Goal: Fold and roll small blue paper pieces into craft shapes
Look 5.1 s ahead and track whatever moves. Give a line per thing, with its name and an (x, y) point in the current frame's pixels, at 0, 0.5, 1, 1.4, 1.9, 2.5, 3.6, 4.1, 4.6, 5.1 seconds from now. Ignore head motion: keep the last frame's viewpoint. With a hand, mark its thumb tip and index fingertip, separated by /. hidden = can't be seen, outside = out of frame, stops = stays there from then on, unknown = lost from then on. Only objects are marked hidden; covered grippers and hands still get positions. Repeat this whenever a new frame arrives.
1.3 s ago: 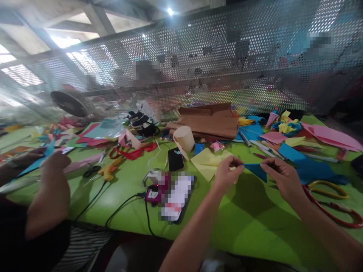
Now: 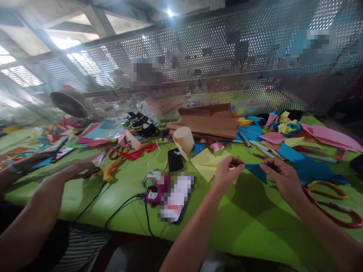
small folded blue paper triangle: (258, 171) (256, 173) (253, 169) (250, 163) (251, 163) (255, 157) (253, 167) (255, 170) stops
right hand: (260, 165)/(262, 167) (257, 168)/(258, 169) (254, 169)/(254, 169) (256, 167)/(256, 165) (258, 167)/(257, 161) (263, 162)/(267, 159) (258, 168)/(260, 166) stops

